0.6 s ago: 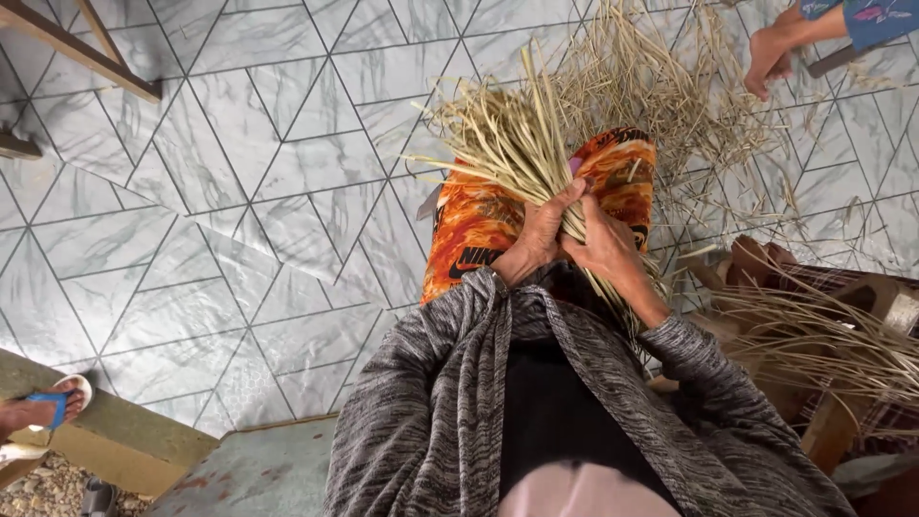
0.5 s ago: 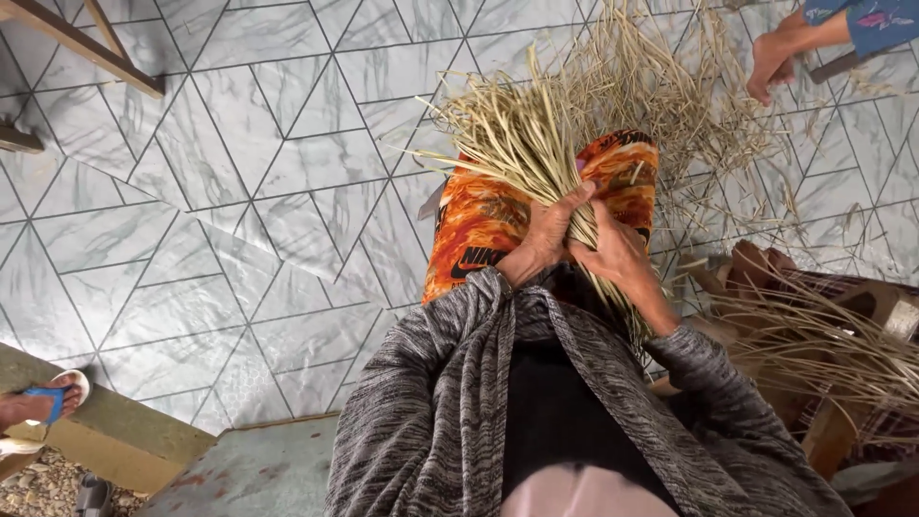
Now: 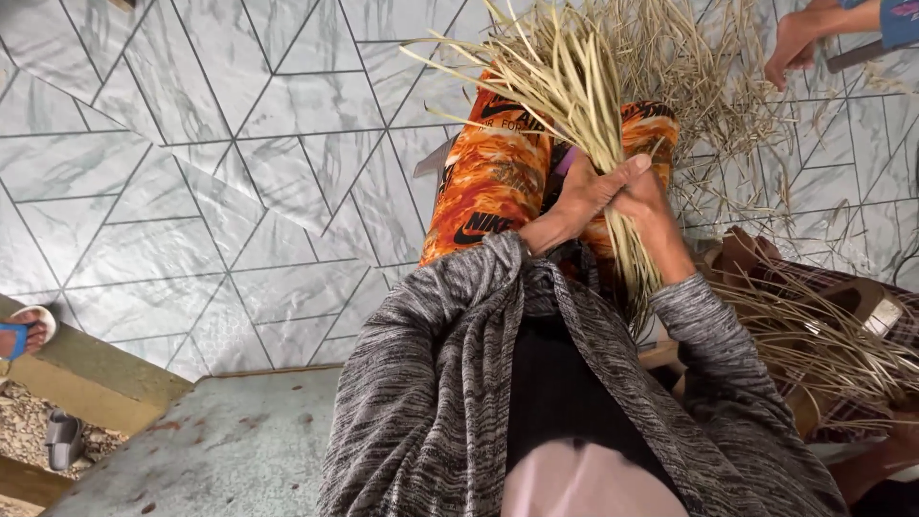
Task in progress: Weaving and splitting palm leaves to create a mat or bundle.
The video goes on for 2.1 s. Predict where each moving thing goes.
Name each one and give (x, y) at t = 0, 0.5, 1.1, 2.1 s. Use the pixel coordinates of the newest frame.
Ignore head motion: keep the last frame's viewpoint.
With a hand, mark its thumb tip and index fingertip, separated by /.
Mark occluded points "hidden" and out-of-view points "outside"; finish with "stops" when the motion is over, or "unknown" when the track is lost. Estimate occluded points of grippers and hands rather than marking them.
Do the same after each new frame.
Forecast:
bundle of dried palm leaf strips: (603, 155) (595, 161) (578, 187) (566, 199)
single palm leaf strip: hidden hidden (464, 185) (441, 204)
left hand: (648, 153)/(619, 145) (447, 129)/(431, 122) (416, 176)/(424, 204) (381, 183)/(396, 198)
right hand: (592, 187)/(590, 165) (575, 188)/(577, 172) (577, 238)/(586, 214) (566, 231)/(588, 180)

